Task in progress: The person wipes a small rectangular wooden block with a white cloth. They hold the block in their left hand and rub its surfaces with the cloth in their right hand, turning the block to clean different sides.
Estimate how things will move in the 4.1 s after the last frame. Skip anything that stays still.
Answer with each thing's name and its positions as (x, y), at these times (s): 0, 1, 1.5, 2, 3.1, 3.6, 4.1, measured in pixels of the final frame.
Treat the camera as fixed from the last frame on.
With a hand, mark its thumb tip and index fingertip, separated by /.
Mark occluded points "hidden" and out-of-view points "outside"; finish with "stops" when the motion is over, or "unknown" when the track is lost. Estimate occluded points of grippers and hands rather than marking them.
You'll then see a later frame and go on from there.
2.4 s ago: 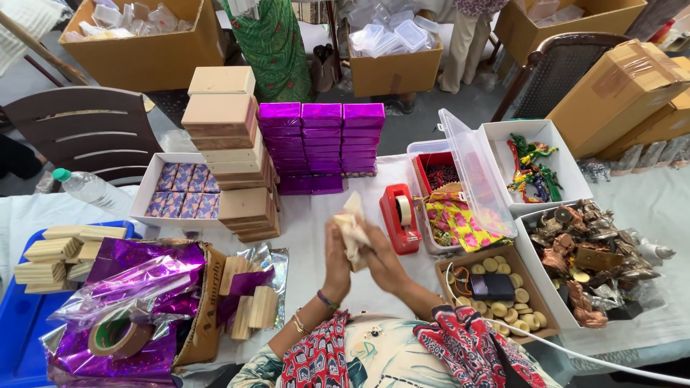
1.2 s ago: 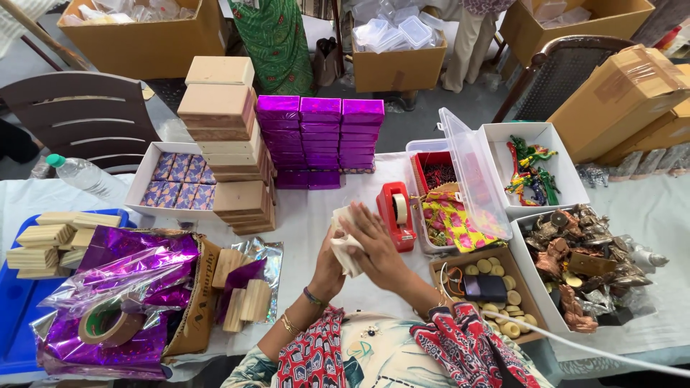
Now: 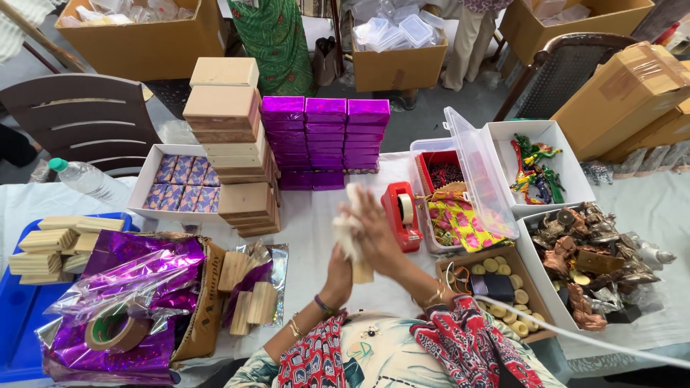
small pale wooden block: (358, 257) (359, 267) (359, 270) (364, 269) (334, 234) (368, 250) (351, 228)
white cloth: (349, 222) (351, 227) (349, 225) (353, 223) (361, 252) (378, 227) (359, 218)
left hand: (343, 240)/(352, 229) (352, 252)/(356, 232) (349, 252)/(359, 236) (354, 248)/(364, 232) (322, 223)/(329, 218) (376, 262)/(373, 249) (343, 227)/(344, 207)
right hand: (348, 233)/(335, 212) (354, 238)/(359, 201) (354, 232)/(360, 195) (361, 227)/(374, 189) (376, 240)/(359, 226) (382, 225)/(378, 220) (356, 248)/(351, 218)

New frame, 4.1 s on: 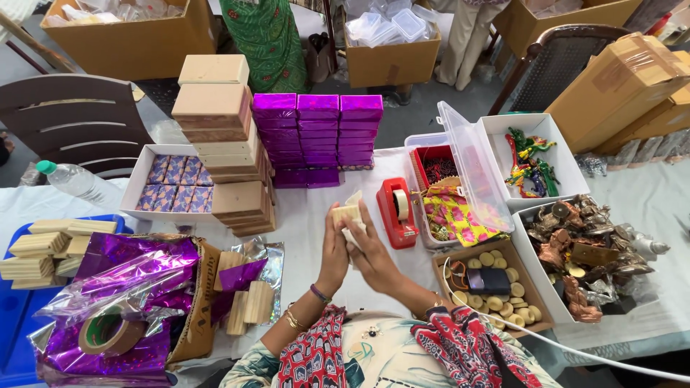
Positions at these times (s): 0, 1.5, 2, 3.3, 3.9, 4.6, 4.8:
small pale wooden block: (345, 225) (339, 228) (345, 227) (365, 254) (355, 235) (347, 226) (380, 267)
white cloth: (353, 216) (349, 246) (357, 244) (360, 219) (357, 229) (357, 248) (374, 211)
left hand: (337, 225)/(338, 204) (329, 226)/(345, 217) (337, 228)/(352, 218) (354, 242)/(354, 222) (347, 233)/(351, 213) (334, 228)/(345, 212) (370, 251)/(371, 232)
right hand: (351, 245)/(345, 216) (349, 256)/(350, 222) (354, 250)/(363, 218) (370, 221)/(373, 189) (367, 241)/(379, 204) (360, 255)/(360, 223) (380, 220)/(390, 187)

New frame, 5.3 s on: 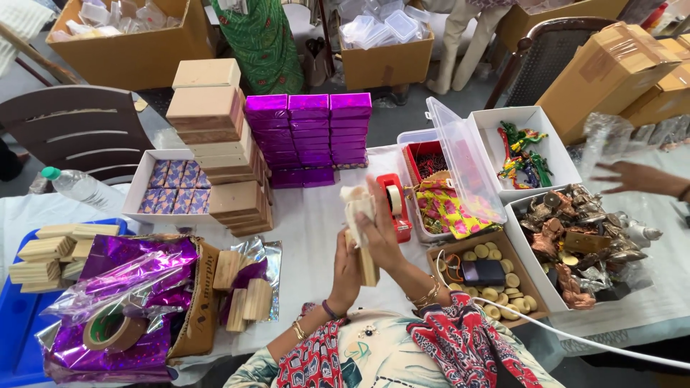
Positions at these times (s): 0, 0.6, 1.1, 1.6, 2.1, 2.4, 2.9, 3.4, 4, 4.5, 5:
small pale wooden block: (364, 259) (344, 239) (345, 246) (327, 228) (296, 227) (319, 252) (315, 252) (307, 258) (303, 265) (314, 254) (311, 259)
white cloth: (358, 210) (342, 219) (339, 210) (329, 217) (307, 217) (298, 214) (293, 232) (284, 252) (281, 262) (288, 215) (295, 210)
left hand: (351, 242)/(355, 225) (336, 230)/(343, 213) (331, 232)/(342, 218) (317, 228)/(327, 213) (277, 214)/(292, 207) (304, 235)/(320, 221) (306, 237)/(316, 221) (301, 239)/(311, 224) (294, 250)/(311, 237) (299, 236)/(309, 219) (298, 236)/(307, 219)
right hand: (356, 219)/(367, 183) (347, 225)/(363, 188) (354, 217)/(360, 189) (333, 228)/(342, 197) (319, 228)/(311, 209) (300, 227)/(299, 200) (300, 232)/(295, 202) (290, 242)/(285, 211) (277, 255)/(262, 236) (282, 221)/(277, 198) (291, 213)/(314, 175)

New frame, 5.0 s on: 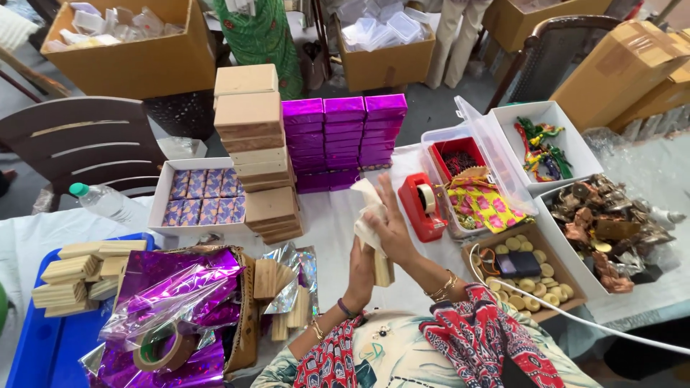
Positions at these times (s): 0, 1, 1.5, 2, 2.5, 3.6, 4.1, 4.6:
small pale wooden block: (381, 262) (364, 250) (354, 231) (356, 222) (370, 232) (352, 251) stops
white cloth: (369, 213) (359, 210) (361, 239) (366, 236) (402, 198) (352, 266) (348, 261) (349, 256)
left hand: (367, 240)/(371, 223) (346, 237)/(360, 221) (340, 224)/(356, 211) (344, 220)/(356, 201) (353, 217)/(367, 206) (351, 249)/(363, 231) (368, 254)/(356, 233) (362, 249)/(371, 229)
right hand: (368, 216)/(384, 178) (365, 215)/(372, 184) (370, 228)/(372, 197) (378, 221)/(376, 195) (421, 189)/(418, 174) (352, 259)/(339, 240) (353, 252)/(336, 236) (345, 266)/(338, 234)

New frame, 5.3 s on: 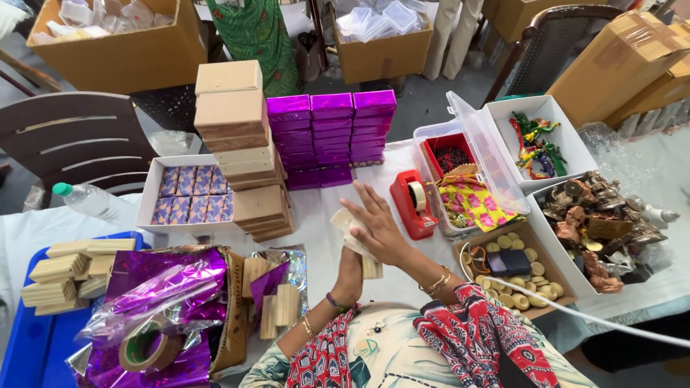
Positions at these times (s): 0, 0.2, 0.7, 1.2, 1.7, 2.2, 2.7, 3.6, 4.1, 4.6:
small pale wooden block: (368, 255) (355, 239) (370, 247) (374, 248) (396, 248) (424, 258) (440, 273) (391, 245) (395, 246) (387, 250)
white cloth: (350, 230) (348, 268) (367, 281) (381, 269) (406, 240) (416, 227) (428, 217) (383, 202) (387, 191) (376, 197)
left hand: (351, 237)/(362, 225) (340, 236)/(355, 220) (353, 252)/(365, 228) (369, 246)/(379, 223) (383, 238)/(393, 223) (415, 248)/(403, 228) (433, 260)/(423, 239) (378, 235)/(374, 207) (392, 250)/(371, 202) (374, 252)/(373, 214)
right hand: (350, 233)/(340, 207) (350, 285)/(334, 248) (363, 287)/(349, 259) (380, 277)/(366, 250) (410, 244)/(394, 213) (419, 237)/(423, 198) (427, 228)/(431, 190) (385, 214)/(388, 177) (386, 210)/(394, 176) (378, 217)/(382, 180)

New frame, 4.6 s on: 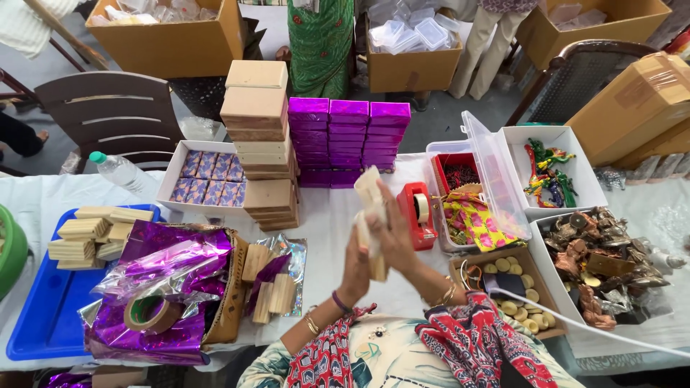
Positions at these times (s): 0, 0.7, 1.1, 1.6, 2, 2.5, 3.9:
small pale wooden block: (373, 251) (354, 235) (362, 243) (372, 244) (375, 236) (368, 232) (372, 223)
white cloth: (370, 198) (362, 220) (366, 206) (373, 209) (389, 197) (369, 211) (371, 201)
left hand: (359, 250)/(367, 215) (335, 227)/(353, 203) (346, 233)/(361, 206) (396, 250)/(355, 211) (387, 250)/(376, 222) (358, 231)/(358, 207) (371, 237)/(352, 198)
right hand: (369, 218)/(379, 183) (369, 234)/(374, 200) (372, 216)/(375, 187) (386, 195)/(371, 201) (384, 192)/(383, 191) (365, 211)/(364, 187) (366, 210)/(367, 202)

